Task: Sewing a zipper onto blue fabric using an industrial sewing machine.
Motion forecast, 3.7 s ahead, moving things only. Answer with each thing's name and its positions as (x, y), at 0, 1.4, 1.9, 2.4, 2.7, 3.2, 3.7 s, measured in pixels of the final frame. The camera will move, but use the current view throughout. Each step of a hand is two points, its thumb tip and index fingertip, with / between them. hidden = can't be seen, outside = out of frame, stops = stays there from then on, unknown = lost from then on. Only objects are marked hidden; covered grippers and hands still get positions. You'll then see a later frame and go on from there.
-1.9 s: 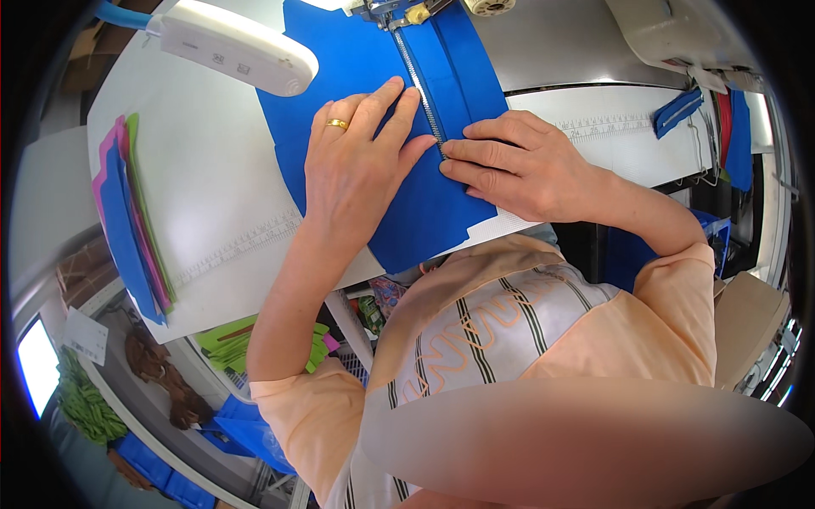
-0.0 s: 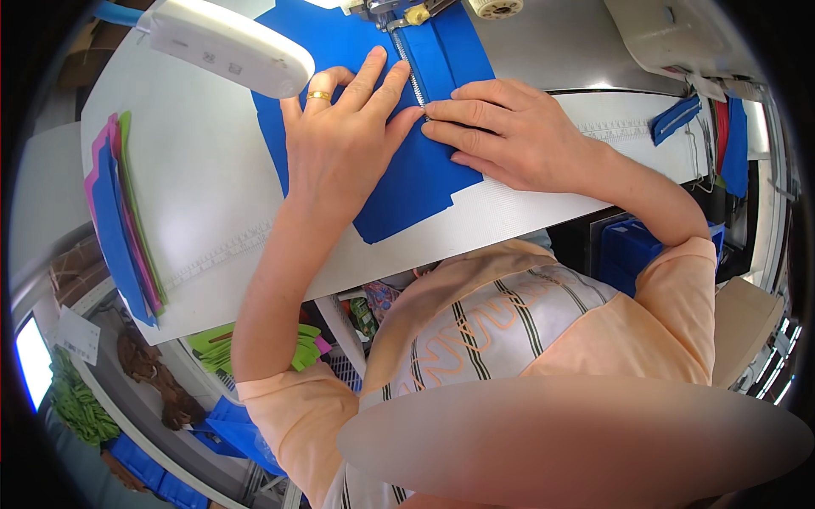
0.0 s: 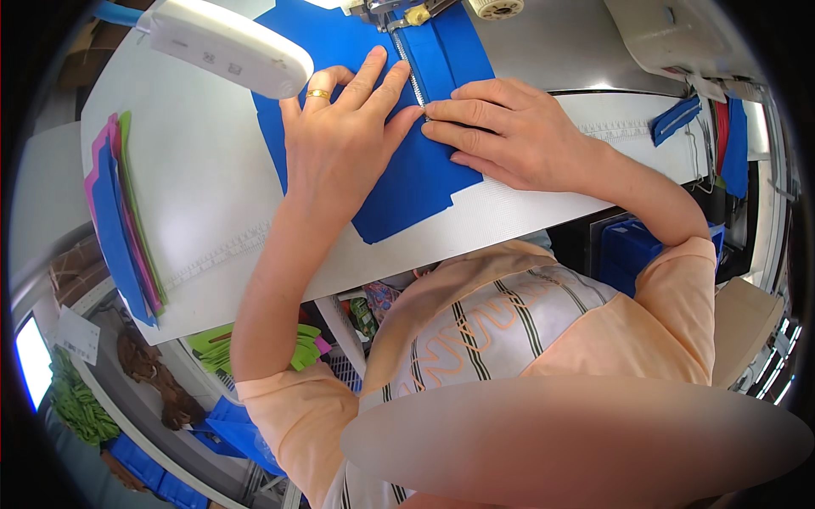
blue fabric panel with metal zipper: (392, 92) (386, 71) (385, 69) (379, 57) (378, 49) (370, 31) (367, 29)
left hand: (405, 109)/(401, 67) (397, 82)/(394, 46) (396, 84)/(395, 50) (398, 100)/(394, 61) (406, 111)/(397, 71) (397, 91)/(391, 52) (405, 98)/(401, 59)
right hand: (460, 154)/(436, 132) (447, 128)/(427, 103) (448, 126)/(425, 101) (444, 109)/(420, 84) (439, 104)/(417, 75) (432, 81)/(409, 56) (434, 90)/(419, 65)

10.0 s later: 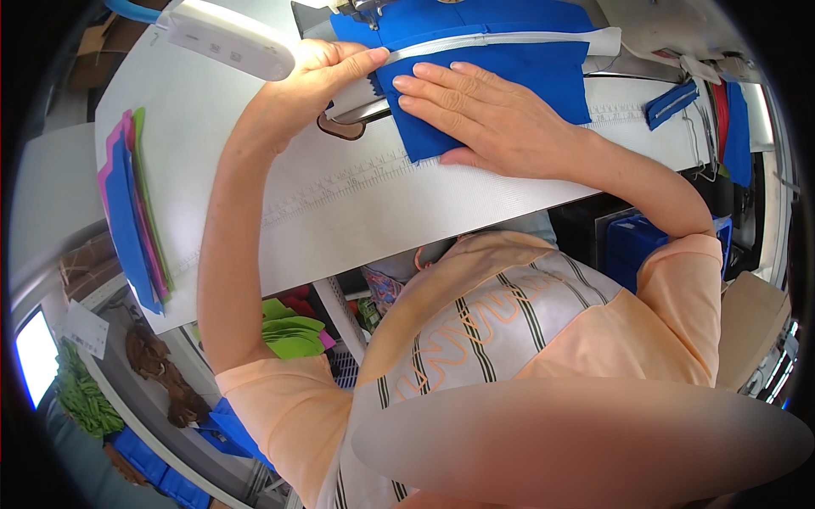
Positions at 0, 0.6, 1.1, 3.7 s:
blue fabric panel with metal zipper: (478, 53) (478, 52) (471, 45) (466, 16)
left hand: (383, 57)/(380, 80) (395, 76)/(391, 80) (385, 130)/(409, 104) (365, 58)/(377, 34)
right hand: (444, 158)/(410, 104) (444, 169)/(407, 110) (531, 1)/outside unknown

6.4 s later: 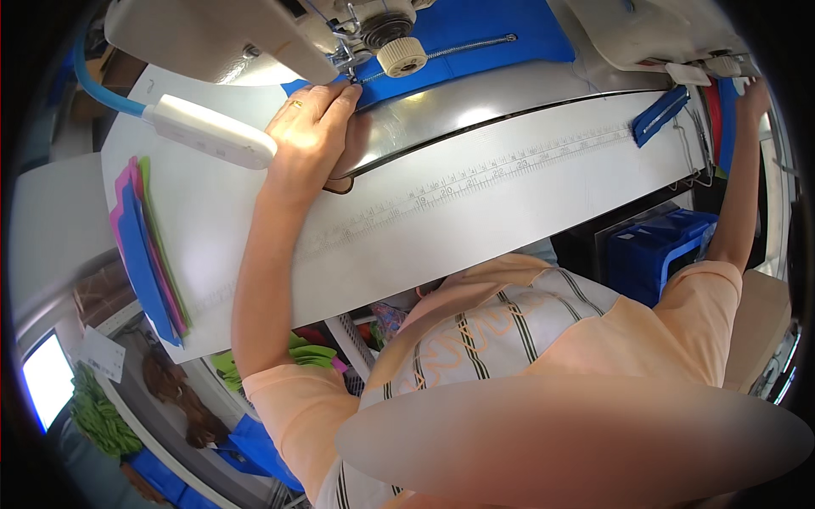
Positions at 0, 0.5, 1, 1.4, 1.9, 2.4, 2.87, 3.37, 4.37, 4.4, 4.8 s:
blue fabric panel with metal zipper: (453, 41) (429, 47) (425, 48) (422, 48) (420, 45) (419, 44) (446, 144) (450, 154) (444, 147) stops
left hand: (342, 102)/(358, 85) (355, 122)/(363, 93) (352, 124)/(366, 94) (359, 119)/(366, 96) (341, 112)/(355, 86) (333, 105)/(357, 81) (381, 136)/(354, 101) (385, 143)/(376, 103) (380, 131)/(369, 97) (380, 131)/(368, 97) (415, 279)/(412, 227)

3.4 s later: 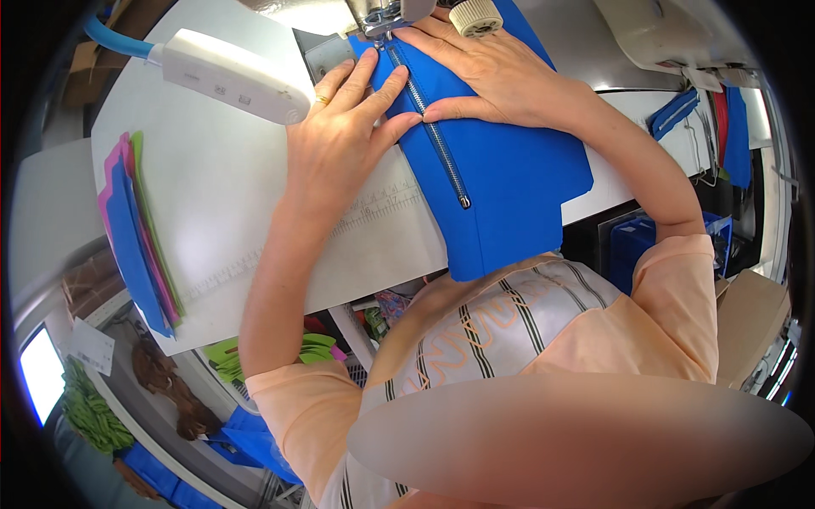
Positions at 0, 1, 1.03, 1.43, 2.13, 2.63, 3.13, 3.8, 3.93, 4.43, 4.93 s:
blue fabric panel with metal zipper: (478, 134) (472, 126) (473, 127) (475, 124) (480, 119) (479, 128) (480, 117) (470, 122) stops
left hand: (408, 117)/(403, 74) (404, 105)/(394, 68) (404, 105)/(393, 68) (436, 263)/(439, 207) (459, 190)/(435, 182) (457, 199)/(433, 186) (462, 175)/(421, 182) (443, 237)/(458, 196) (442, 236)/(458, 198) (466, 251)/(449, 205) (458, 247)/(433, 220)
right hand: (427, 120)/(411, 32) (446, 68)/(409, 40) (445, 69)/(408, 39) (527, 238)/(509, 207) (506, 241)/(496, 186) (515, 234)/(512, 198) (533, 182)/(518, 174) (475, 105)/(442, 95) (466, 100)/(423, 93) (493, 201)/(455, 180) (477, 203)/(453, 186)

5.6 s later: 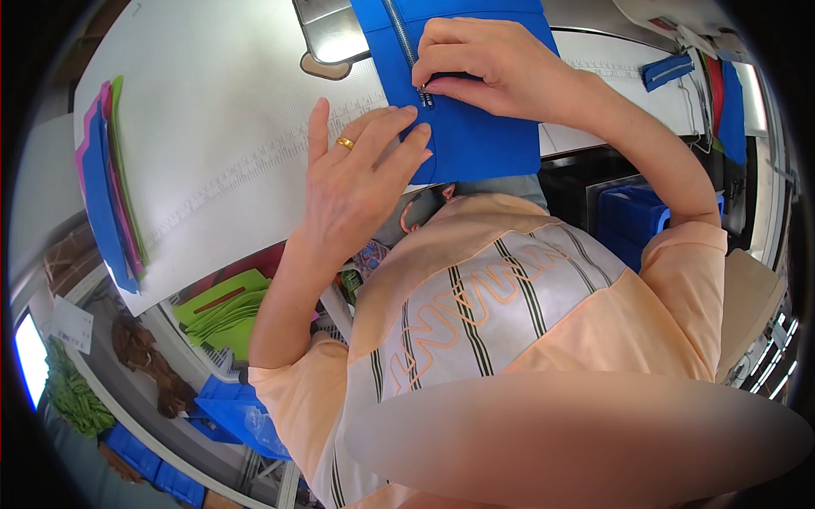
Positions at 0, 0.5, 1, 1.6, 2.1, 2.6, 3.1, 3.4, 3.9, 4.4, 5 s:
right hand: (439, 88)/(425, 78) (448, 98)/(439, 99) (433, 105)/(436, 95) (429, 92)/(429, 79) (432, 90)/(428, 79) (430, 86)/(427, 79) (432, 87)/(422, 81) (430, 92)/(421, 82) (443, 83)/(429, 77) (458, 102)/(432, 90) (461, 112)/(427, 95)

